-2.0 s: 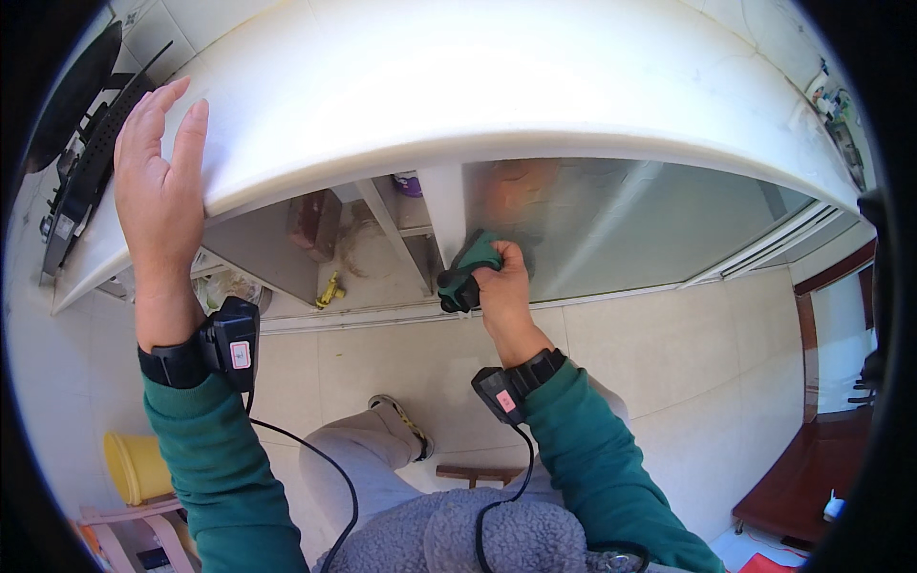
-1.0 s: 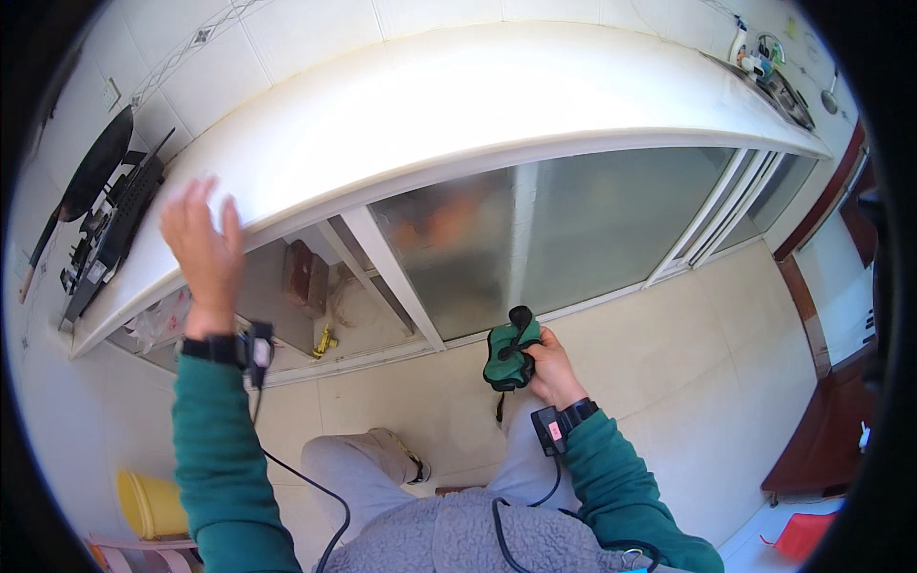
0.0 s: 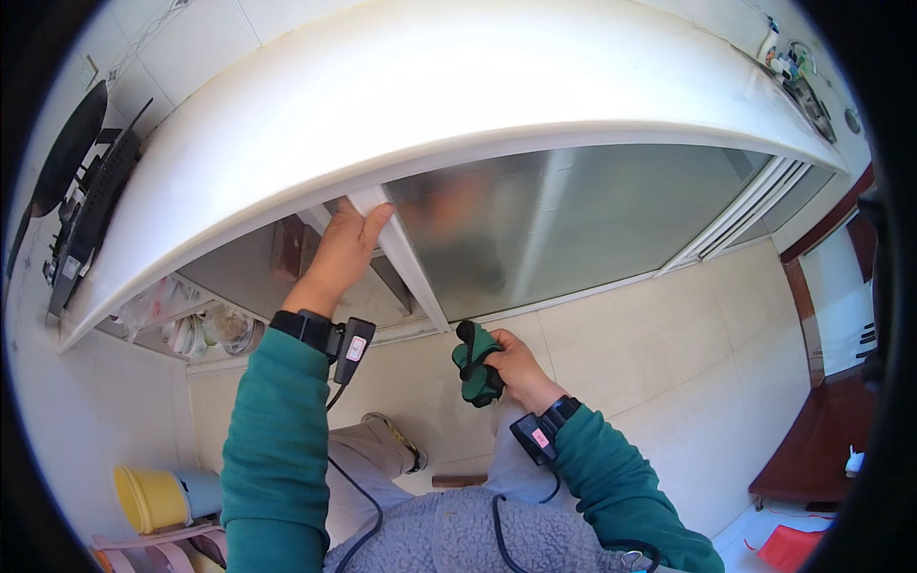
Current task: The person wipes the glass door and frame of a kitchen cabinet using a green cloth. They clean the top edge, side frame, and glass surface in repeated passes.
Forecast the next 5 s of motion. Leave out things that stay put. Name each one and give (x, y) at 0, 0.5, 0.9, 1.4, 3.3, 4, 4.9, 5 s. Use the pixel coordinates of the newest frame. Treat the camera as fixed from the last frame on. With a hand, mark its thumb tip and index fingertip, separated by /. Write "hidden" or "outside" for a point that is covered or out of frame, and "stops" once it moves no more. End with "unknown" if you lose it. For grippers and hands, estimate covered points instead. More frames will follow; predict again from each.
green cloth with black trim: (477, 364) (507, 332) (499, 298) (474, 312) (530, 289) (551, 293) (460, 308) (493, 301)
sliding frosted glass cabinet door with white frame: (552, 226) (608, 217) (624, 215) (610, 218) (503, 235) (486, 238) (492, 231) (488, 231)
left hand: (388, 208)/(358, 188) (454, 198)/(425, 177) (474, 197)/(445, 172) (466, 202)/(439, 177) (325, 238)/(319, 225) (267, 264)/(281, 277) (262, 264)/(274, 273) (252, 268)/(264, 272)
right hand: (483, 356)/(478, 340) (515, 325)/(518, 309) (503, 296)/(505, 281) (478, 298)/(484, 293) (526, 277)/(526, 275) (527, 310)/(527, 297) (463, 324)/(461, 313) (491, 314)/(488, 305)

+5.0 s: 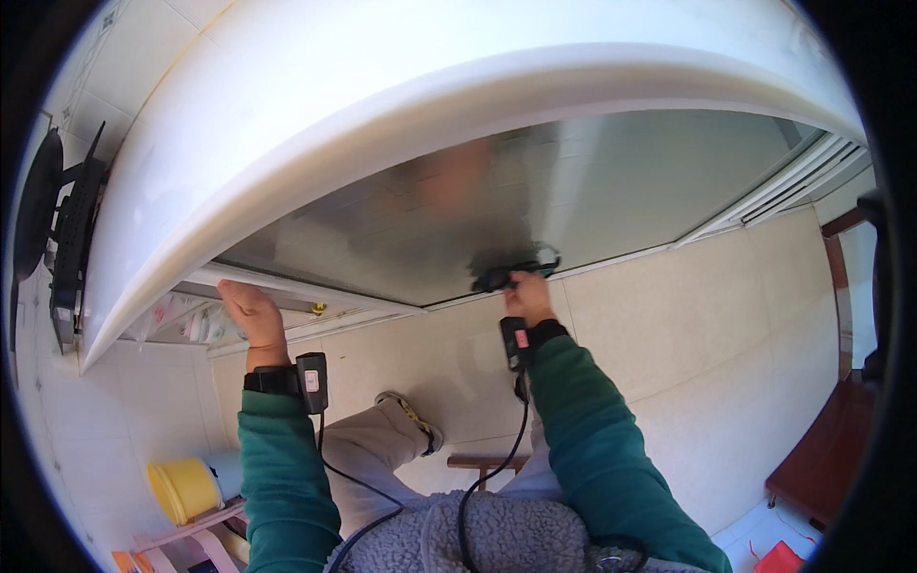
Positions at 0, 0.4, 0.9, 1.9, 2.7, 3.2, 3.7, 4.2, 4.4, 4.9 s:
green cloth with black trim: (510, 274) (477, 283) (556, 262) (468, 282) (458, 283) (511, 275) (527, 269) (559, 258) (465, 280) (556, 258)
sliding frosted glass cabinet door with white frame: (493, 203) (488, 209) (484, 214) (486, 211) (468, 221) (473, 235) (479, 225) (493, 210) (511, 206) (527, 201)
left hand: (224, 281)/(241, 278) (216, 284)/(226, 267) (214, 284)/(233, 268) (222, 280)/(237, 263) (238, 271)/(260, 257) (227, 281)/(241, 253) (211, 291)/(229, 260) (245, 264)/(268, 252) (267, 252)/(291, 250) (295, 242)/(314, 240)
right hand: (508, 288)/(504, 278) (483, 306)/(477, 290) (534, 273)/(536, 260) (472, 289)/(474, 284) (458, 297)/(457, 283) (512, 278)/(514, 275) (517, 285)/(519, 270) (549, 255)/(555, 252) (473, 293)/(472, 281) (547, 253)/(552, 250)

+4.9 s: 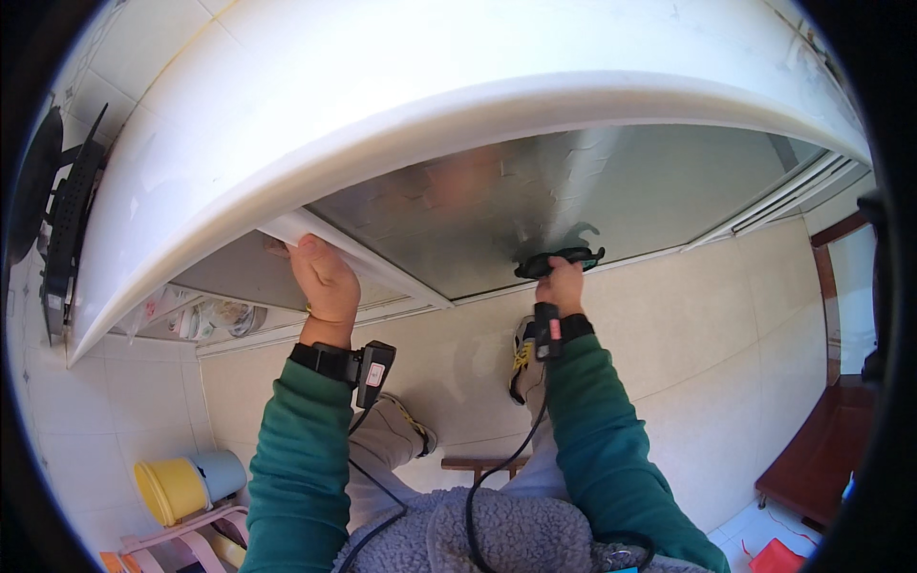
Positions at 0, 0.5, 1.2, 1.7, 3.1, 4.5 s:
green cloth with black trim: (555, 262) (508, 273) (434, 308) (431, 308) (427, 298) (436, 297)
left hand: (305, 237)/(322, 236) (305, 235)/(321, 233) (311, 236)/(327, 223) (309, 232)/(322, 215) (318, 235)/(326, 210) (332, 228)/(334, 201)
right hand: (546, 257)/(551, 255) (505, 276)/(507, 264) (453, 297)/(442, 279) (424, 308)/(428, 292) (417, 299)/(423, 289) (426, 289)/(432, 279)

